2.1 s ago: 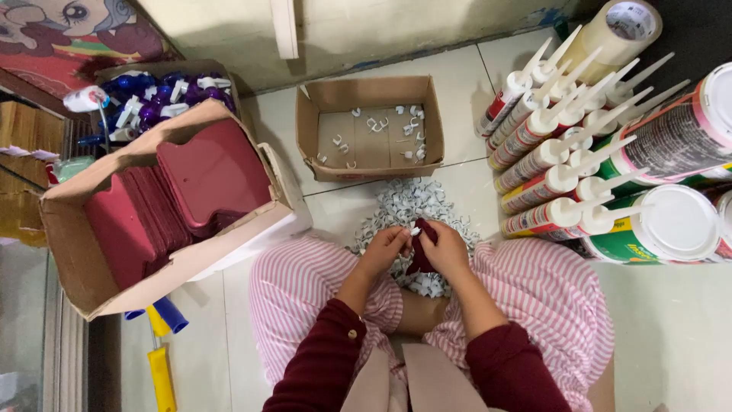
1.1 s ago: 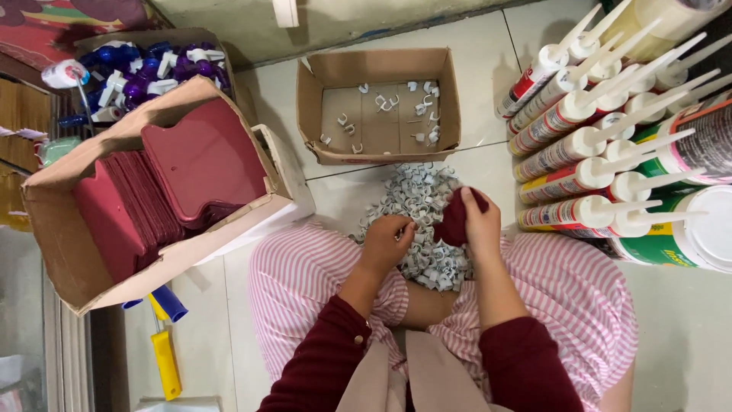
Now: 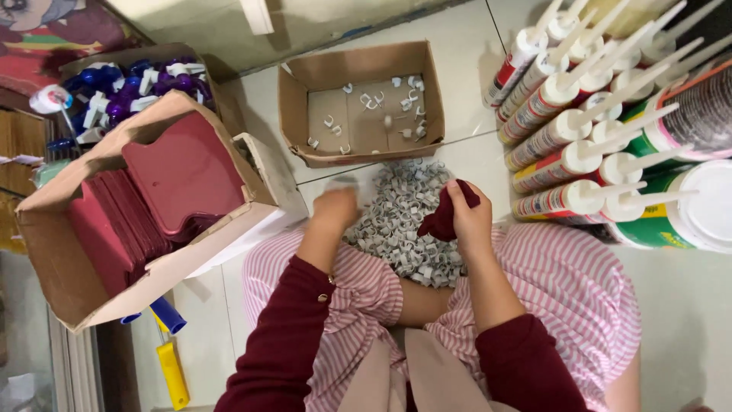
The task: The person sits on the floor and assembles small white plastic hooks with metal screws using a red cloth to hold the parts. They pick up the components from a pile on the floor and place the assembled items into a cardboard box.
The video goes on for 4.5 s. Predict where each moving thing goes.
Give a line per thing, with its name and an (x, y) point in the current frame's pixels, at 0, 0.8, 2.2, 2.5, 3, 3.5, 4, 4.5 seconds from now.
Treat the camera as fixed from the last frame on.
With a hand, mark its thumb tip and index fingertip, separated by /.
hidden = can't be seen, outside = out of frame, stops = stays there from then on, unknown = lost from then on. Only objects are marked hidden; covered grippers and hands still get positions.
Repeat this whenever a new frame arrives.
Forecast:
dark red cloth: (446, 213) (441, 212) (416, 225) (421, 231) (433, 217) (421, 231) (432, 224) (442, 214)
small white plastic hook: hidden (385, 205) hidden (407, 216) (413, 218) (409, 211) (412, 210) (403, 205)
left hand: (363, 214)/(351, 197) (385, 212)/(385, 212) (402, 213)/(411, 211) (405, 211)/(410, 228) (404, 217)/(398, 232) (405, 209)/(398, 228) (414, 218)/(413, 210) (410, 212)/(400, 206)
right hand: (448, 178)/(444, 188) (440, 183)/(438, 188) (404, 220)/(410, 204) (411, 217)/(415, 212) (416, 215)/(415, 197) (418, 230)/(413, 215) (421, 208)/(423, 203) (436, 193)/(450, 164)

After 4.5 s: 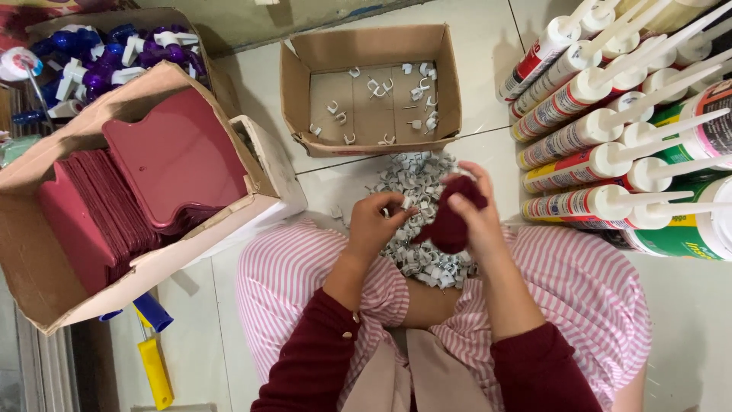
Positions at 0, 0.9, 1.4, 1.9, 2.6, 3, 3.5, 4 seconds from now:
dark red cloth: (452, 215) (424, 230) (432, 231) (428, 223) (451, 210) (444, 213) (444, 214) (419, 230)
small white plastic hook: (407, 204) (412, 212) (415, 217) (401, 181) (380, 131) hidden hidden hidden
left hand: (415, 211)/(404, 204) (415, 217)/(421, 206) (423, 220)/(423, 212) (417, 213)/(421, 201) (392, 153)/(370, 126) (333, 221)/(325, 187) (392, 212)/(388, 206) (403, 203)/(400, 217)
right hand: (447, 193)/(460, 162) (412, 219)/(419, 210) (426, 199)/(433, 224) (411, 210)/(416, 206) (458, 175)/(452, 200) (436, 179)/(444, 203) (435, 181)/(441, 202) (408, 212)/(408, 210)

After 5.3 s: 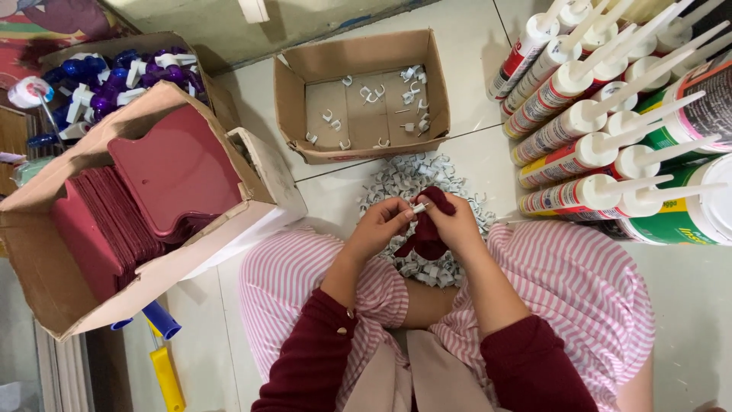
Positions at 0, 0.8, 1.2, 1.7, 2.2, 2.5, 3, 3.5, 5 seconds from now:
right hand: (414, 196)/(417, 205) (410, 212)/(417, 213) (411, 212)/(411, 205) (409, 211)/(408, 198) (408, 208)/(405, 200) (411, 202)/(412, 202) (412, 197)/(410, 195) (414, 205)/(411, 204) (403, 205)/(414, 207)

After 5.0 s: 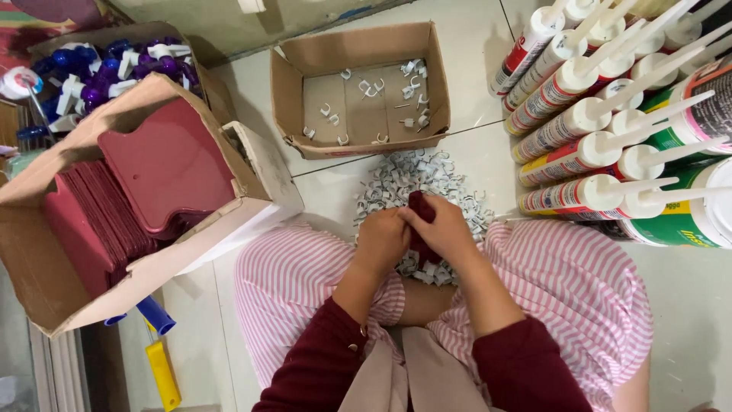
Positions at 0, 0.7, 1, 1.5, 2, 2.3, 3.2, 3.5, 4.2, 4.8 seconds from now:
dark red cloth: (422, 225) (469, 200) (460, 187) (462, 187) (454, 195) (452, 201) (413, 211) (421, 217) (424, 224) (431, 224)
small white plastic hook: hidden hidden hidden hidden hidden hidden hidden hidden (405, 195) (418, 203)
left hand: (408, 213)/(402, 230) (408, 190)/(401, 194) (391, 147)/(370, 119) (384, 208)/(377, 206) (396, 212)/(391, 208) (394, 205)/(393, 202) (398, 202)/(403, 202) (406, 204)/(409, 215) (399, 186)/(400, 207) (411, 192)/(411, 212)
right hand: (401, 207)/(413, 208) (481, 170)/(468, 176) (472, 163)/(477, 159) (473, 162)/(475, 160) (453, 174)/(464, 165) (450, 179)/(459, 168) (404, 213)/(415, 181) (411, 211)/(418, 196) (415, 210)/(414, 197) (426, 202)/(431, 203)

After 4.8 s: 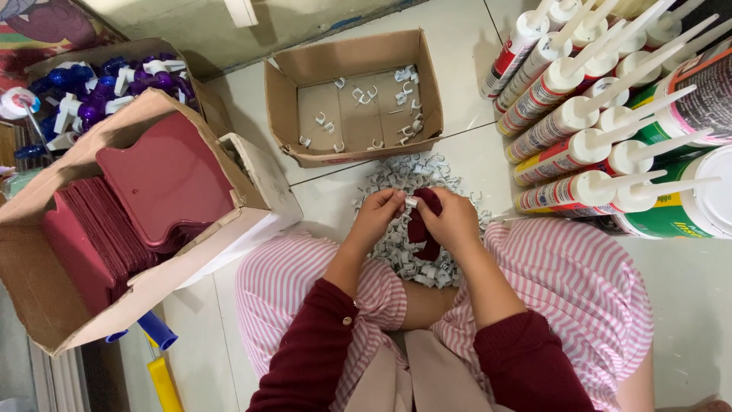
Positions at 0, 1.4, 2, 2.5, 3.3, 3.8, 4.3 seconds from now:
dark red cloth: (424, 222) (428, 208) (434, 204) (413, 214) (449, 199) (448, 200) (440, 199)
small white plastic hook: (411, 201) (402, 196) hidden hidden (396, 155) hidden hidden
left hand: (404, 191)/(404, 210) (394, 192)/(398, 215) (399, 198)/(396, 219) (402, 194)/(401, 220) (380, 150)/(378, 181) (390, 212)/(394, 189) (382, 203)/(384, 200)
right hand: (419, 201)/(424, 202) (419, 194)/(432, 177) (439, 177)/(444, 173) (401, 200)/(411, 191) (467, 165)/(453, 179) (459, 167)/(448, 176) (449, 171)/(446, 176)

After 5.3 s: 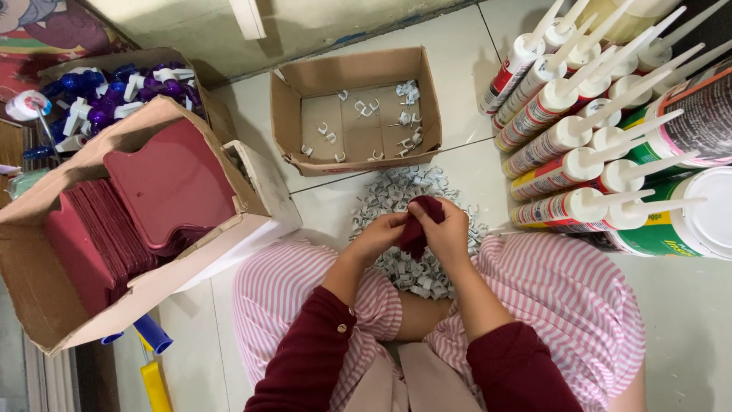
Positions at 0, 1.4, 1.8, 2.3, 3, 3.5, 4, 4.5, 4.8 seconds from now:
dark red cloth: (419, 224) (427, 212) (418, 218) (440, 210) (443, 206) (432, 210) (406, 230) (414, 222) (413, 225)
left hand: (415, 224)/(419, 220) (402, 202)/(408, 222) (402, 204)/(404, 215) (406, 212)/(409, 227) (358, 216)/(351, 204) (375, 216)/(373, 211) (398, 210)/(400, 210) (406, 214)/(412, 220) (399, 203)/(406, 202)
right hand: (405, 203)/(415, 207) (429, 205)/(434, 188) (399, 213)/(416, 190) (446, 187)/(446, 200) (454, 180)/(451, 185) (438, 187)/(439, 191) (398, 214)/(405, 213) (413, 209)/(412, 198) (410, 214)/(408, 199)

